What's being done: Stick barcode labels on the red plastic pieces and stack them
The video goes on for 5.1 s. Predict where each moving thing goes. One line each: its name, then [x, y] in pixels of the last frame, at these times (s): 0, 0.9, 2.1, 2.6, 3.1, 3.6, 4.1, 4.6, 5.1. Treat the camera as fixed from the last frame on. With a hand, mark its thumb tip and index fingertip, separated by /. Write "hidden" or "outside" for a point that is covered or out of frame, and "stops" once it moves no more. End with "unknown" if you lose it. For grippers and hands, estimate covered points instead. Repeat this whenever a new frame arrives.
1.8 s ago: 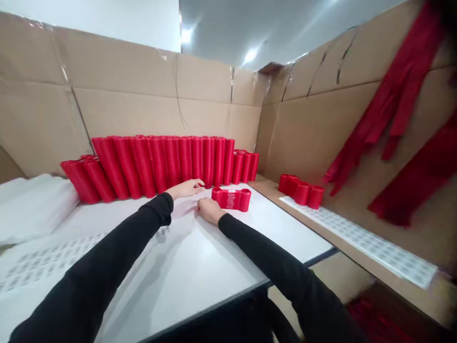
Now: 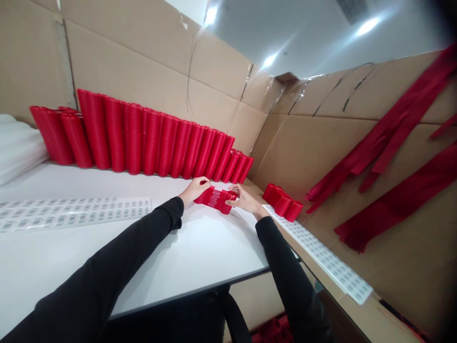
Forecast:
stack of labelled red plastic pieces: [216, 199] [214, 194] [219, 187] [230, 171] [241, 138] [237, 136] [229, 138] [228, 137] [229, 141]
left hand: [212, 183]/[211, 186] [204, 181]/[204, 184] [203, 177]/[199, 174] [214, 162]/[212, 159] [230, 196]/[229, 195] stops
right hand: [227, 203]/[229, 191] [222, 209]/[226, 187] [229, 194]/[229, 187] [247, 171]/[243, 173] [243, 137]/[247, 138] [241, 134]/[240, 137] [234, 132]/[229, 135] [227, 131]/[224, 136] [266, 176]/[268, 175]

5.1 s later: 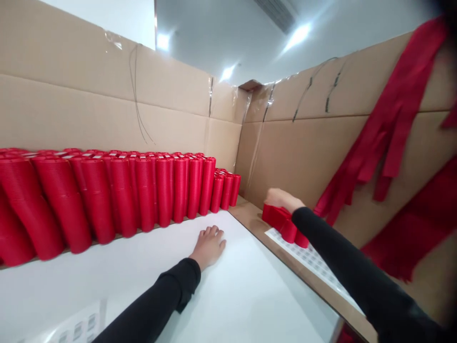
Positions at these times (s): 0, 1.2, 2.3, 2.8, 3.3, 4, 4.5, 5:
bunch of red ring-ended plastic pieces: [279, 215] [186, 249] [151, 255] [153, 248] [76, 295] [88, 291] [74, 318] [78, 310]
short stack of red plastic pieces: [278, 225] [182, 276] [131, 300] [123, 313] stops
sheet of barcode labels: [68, 329] [68, 329] [68, 329] [68, 329] [68, 329] outside hidden hidden
left hand: [224, 241]/[223, 237] [182, 258]/[183, 244] [148, 261]/[143, 254] [146, 265]/[141, 260] [46, 295]/[58, 290] outside/[22, 335] outside outside
right hand: [262, 199]/[263, 198] [202, 258]/[199, 246] [189, 234]/[186, 241] [162, 255]/[160, 240] [105, 311]/[108, 293] [104, 324]/[89, 332] outside [103, 336]/outside

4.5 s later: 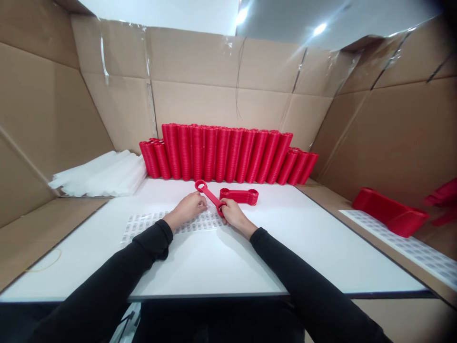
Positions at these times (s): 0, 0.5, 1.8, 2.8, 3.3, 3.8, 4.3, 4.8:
bunch of red ring-ended plastic pieces: [211, 197] [212, 195] [208, 194] [208, 204] stops
left hand: [206, 207]/[206, 208] [209, 196]/[207, 200] [214, 197]/[207, 193] [199, 204]/[197, 207] [200, 206]/[200, 210] [207, 193]/[205, 199] stops

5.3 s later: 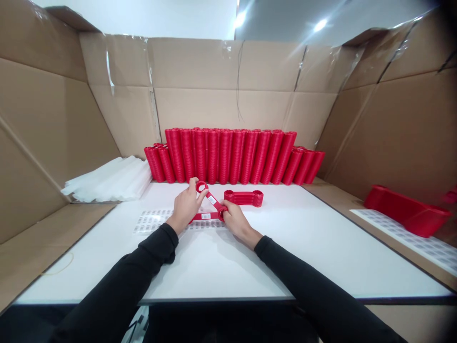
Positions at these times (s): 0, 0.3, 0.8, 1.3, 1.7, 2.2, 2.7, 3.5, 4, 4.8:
left hand: [208, 191]/[199, 182] [216, 199]/[204, 182] [195, 190]/[198, 185] [199, 210]/[202, 211] [204, 203]/[203, 207] [211, 199]/[211, 203] [211, 200]/[211, 202] [211, 200]/[212, 202] [213, 198]/[212, 201] [203, 187]/[201, 182]

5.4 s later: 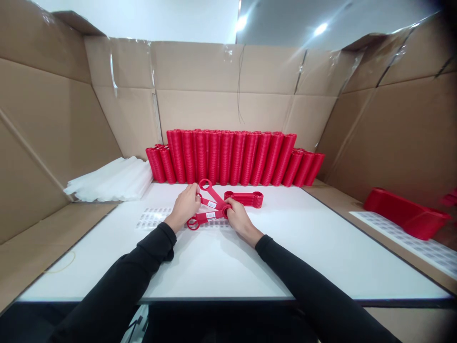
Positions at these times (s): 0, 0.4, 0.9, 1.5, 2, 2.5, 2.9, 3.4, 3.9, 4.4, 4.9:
bunch of red ring-ended plastic pieces: [210, 208] [206, 216] [208, 212] [207, 213] [207, 213] [210, 213] [208, 211] [209, 211] [207, 215] [211, 218] [208, 213]
sheet of barcode labels: [183, 219] [182, 217] [193, 209] [193, 209] [193, 209] [193, 209] [193, 209] [193, 209] [193, 210] [188, 221] [187, 217]
left hand: [196, 196]/[199, 195] [193, 209]/[196, 208] [200, 201]/[199, 205] [211, 197]/[211, 201] [211, 198]/[211, 202] [215, 199]/[211, 198] [205, 189]/[200, 186] [197, 195]/[197, 194] [197, 204]/[197, 203] [200, 210]/[202, 212] [209, 198]/[207, 203]

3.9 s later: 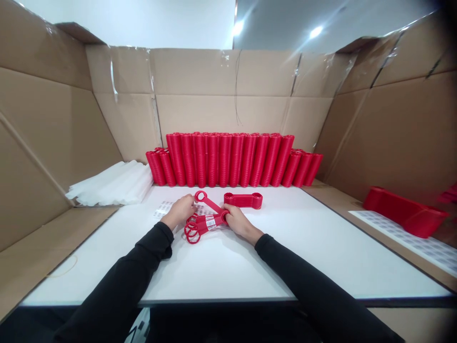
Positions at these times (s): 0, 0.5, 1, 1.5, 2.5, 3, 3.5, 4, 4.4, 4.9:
sheet of barcode labels: [193, 212] [188, 223] [187, 220] stops
left hand: [197, 206]/[197, 205] [200, 212]/[202, 214] [208, 200]/[207, 204] [212, 199]/[210, 205] [207, 193]/[201, 185] [196, 195]/[199, 194] [196, 210]/[194, 211] [197, 206]/[195, 209] [208, 199]/[206, 202] [212, 198]/[210, 201]

